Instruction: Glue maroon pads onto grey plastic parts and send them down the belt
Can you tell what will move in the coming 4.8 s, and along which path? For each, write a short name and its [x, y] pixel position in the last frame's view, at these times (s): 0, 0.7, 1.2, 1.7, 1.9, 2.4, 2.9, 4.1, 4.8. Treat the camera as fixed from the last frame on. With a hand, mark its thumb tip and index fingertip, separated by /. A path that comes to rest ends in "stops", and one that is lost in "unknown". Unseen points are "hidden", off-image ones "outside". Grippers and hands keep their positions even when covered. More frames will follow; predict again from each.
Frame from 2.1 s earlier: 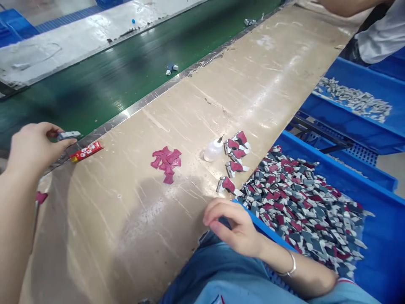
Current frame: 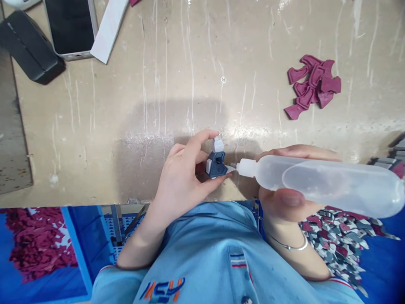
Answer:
translucent glue bottle: [323, 182] [328, 193] [332, 201] [328, 199] [326, 198] [397, 118] outside stops
grey and white plastic part: [216, 163] [216, 163] [216, 163] [216, 164] [215, 164] [209, 165] [205, 165] [219, 171] [221, 176]
maroon pad: hidden hidden hidden hidden hidden hidden [287, 111] [255, 180] [234, 181]
left hand: [226, 171]/[220, 136] [223, 173]/[217, 136] [223, 173]/[217, 137] [227, 173]/[218, 137] [224, 173]/[218, 137] [214, 168]/[210, 139] [213, 165]/[199, 137] [229, 181]/[218, 142] [223, 185]/[229, 148]

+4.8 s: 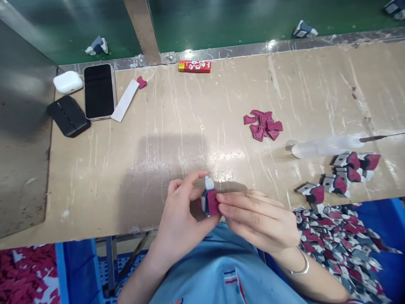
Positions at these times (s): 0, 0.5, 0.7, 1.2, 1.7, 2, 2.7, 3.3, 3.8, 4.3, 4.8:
grey and white plastic part: [208, 198] [207, 191] [205, 194] [204, 196] [207, 194] [218, 195] [223, 193] [236, 211] [242, 214] [309, 191] [315, 167]
maroon pad: [214, 202] [208, 197] [202, 198] [200, 199] [203, 196] [215, 205] [220, 201] [226, 203] [232, 204] hidden hidden
grey and white plastic part: [395, 8] [395, 8] [395, 8] [395, 8] [395, 8] [395, 8] [395, 8] [395, 8] [395, 8] [395, 8] outside
left hand: [211, 207]/[211, 176] [216, 207]/[201, 170] [214, 202]/[198, 171] [216, 205]/[197, 173] [214, 203]/[206, 171] [217, 206]/[218, 165] [221, 202]/[218, 183] [230, 228]/[215, 194] [239, 217]/[229, 211] [200, 93]/[198, 80] [248, 22]/[242, 19]
right hand: [226, 211]/[213, 205] [228, 209]/[207, 208] [218, 209]/[215, 198] [214, 208]/[223, 204] [214, 208]/[224, 200] [217, 203]/[218, 186] [225, 200]/[229, 188] [231, 231]/[229, 208] [228, 233]/[226, 211] [290, 186]/[301, 190] [304, 167]/[310, 162]

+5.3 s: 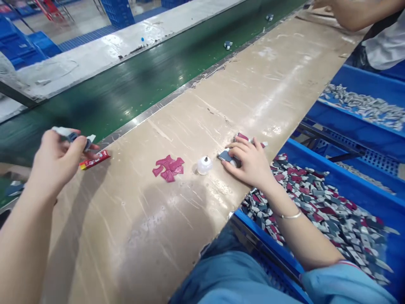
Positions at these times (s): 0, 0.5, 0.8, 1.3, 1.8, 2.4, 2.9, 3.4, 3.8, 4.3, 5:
translucent glue bottle: [204, 165] [204, 165] [201, 168] [174, 236] [169, 246] [170, 249] [178, 253] [186, 257] [172, 254] [169, 251] [218, 161]
grey and white plastic part: [75, 138] [90, 294] [130, 287] [142, 266] [148, 262] [149, 261] [149, 261] [148, 262] [147, 264] [146, 266] [136, 278]
left hand: [92, 142]/[81, 135] [134, 262]/[115, 230] [156, 272]/[137, 233] [159, 265]/[142, 227] [160, 265]/[142, 228] [160, 266]/[141, 228] [160, 266]/[141, 228] [160, 266]/[141, 229] [160, 267]/[144, 227] [160, 267]/[146, 226] [155, 266]/[145, 232]
right hand: [224, 159]/[230, 159] [248, 184]/[226, 184] [203, 168]/[195, 168] [162, 259]/[167, 226] [158, 269]/[162, 234] [161, 276]/[164, 240] unknown

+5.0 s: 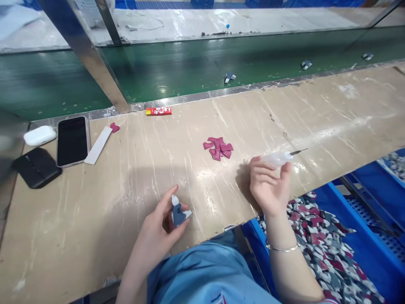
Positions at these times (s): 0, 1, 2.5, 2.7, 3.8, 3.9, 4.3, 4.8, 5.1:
grey and white plastic part: [178, 214] [179, 212] [179, 219] [179, 219] [191, 213] [190, 213] [188, 223] [192, 246] [194, 252]
maroon pad: hidden [180, 218] [176, 223] [177, 222] [189, 220] [187, 220] [185, 220] [189, 239] [191, 243]
left hand: [185, 217]/[177, 188] [184, 225]/[181, 184] [188, 225]/[180, 193] [177, 223]/[179, 199] [188, 222]/[168, 213] [187, 219]/[164, 217] [196, 257]/[174, 212] [200, 253]/[180, 247] [205, 263]/[183, 257]
right hand: [280, 164]/[268, 156] [191, 228]/[182, 231] [185, 231]/[181, 229] [185, 229]/[182, 225] [185, 219]/[186, 212] [186, 220]/[186, 213] [182, 220]/[187, 214] [195, 268]/[192, 238] [197, 271]/[192, 247]

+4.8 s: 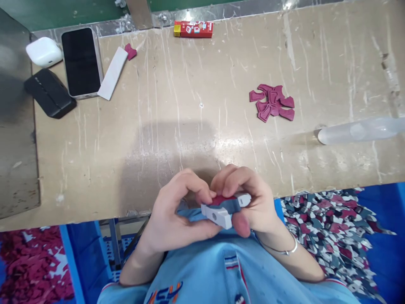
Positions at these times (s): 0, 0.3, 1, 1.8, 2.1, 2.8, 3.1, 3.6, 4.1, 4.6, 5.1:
translucent glue bottle: [361, 131] [361, 131] [361, 131] [361, 131] [361, 131] [361, 131] [361, 131] [361, 131] [361, 131] [359, 125] [315, 128]
grey and white plastic part: [225, 209] [225, 215] [223, 215] [134, 182] [133, 172] [188, 198] [192, 202] [203, 195] [349, 157] [352, 157] [352, 157]
maroon pad: [220, 200] [222, 205] [223, 204] [125, 183] [123, 175] [180, 191] [189, 194] [202, 187] [358, 154] [361, 154] [361, 154]
grey and white plastic part: hidden hidden hidden outside outside [186, 103] [186, 103] [186, 103] [186, 98] [181, 145] [204, 183]
left hand: [229, 217]/[208, 206] [235, 227]/[211, 217] [234, 229]/[209, 220] [130, 183]/[123, 188] [129, 177]/[118, 179] [186, 197]/[177, 201] [198, 201]/[181, 207] [209, 199]/[196, 186] [178, 117]/[188, 110] [191, 156]/[173, 149] [197, 191]/[187, 143]
right hand: [237, 238]/[223, 200] [239, 242]/[223, 210] [232, 244]/[219, 207] outside outside [192, 190]/[167, 182] [205, 188]/[188, 191] [220, 187]/[204, 186] [372, 168]/[359, 154] outside/[345, 117] [358, 117]/[313, 124]

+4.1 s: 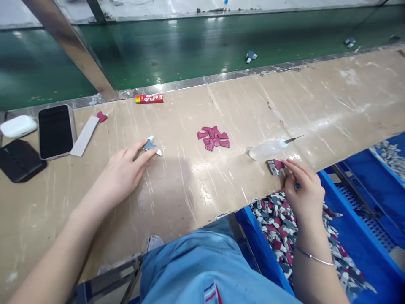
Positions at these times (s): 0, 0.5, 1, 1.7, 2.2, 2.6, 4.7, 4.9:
translucent glue bottle: [268, 149] [264, 148] [239, 155] [212, 180] [215, 187] [218, 194] hidden hidden
grey and white plastic part: [151, 146] [150, 185] [161, 216] [163, 206] [166, 203] stops
left hand: [146, 161]/[156, 153] [160, 192]/[145, 188] [155, 225]/[150, 185] [176, 213]/[164, 184] [178, 211]/[169, 185] stops
right hand: [290, 172]/[280, 164] [292, 153]/[253, 145] [249, 149]/[234, 155] [203, 185]/[195, 179] [200, 197]/[195, 181] [198, 206]/[193, 184] unknown

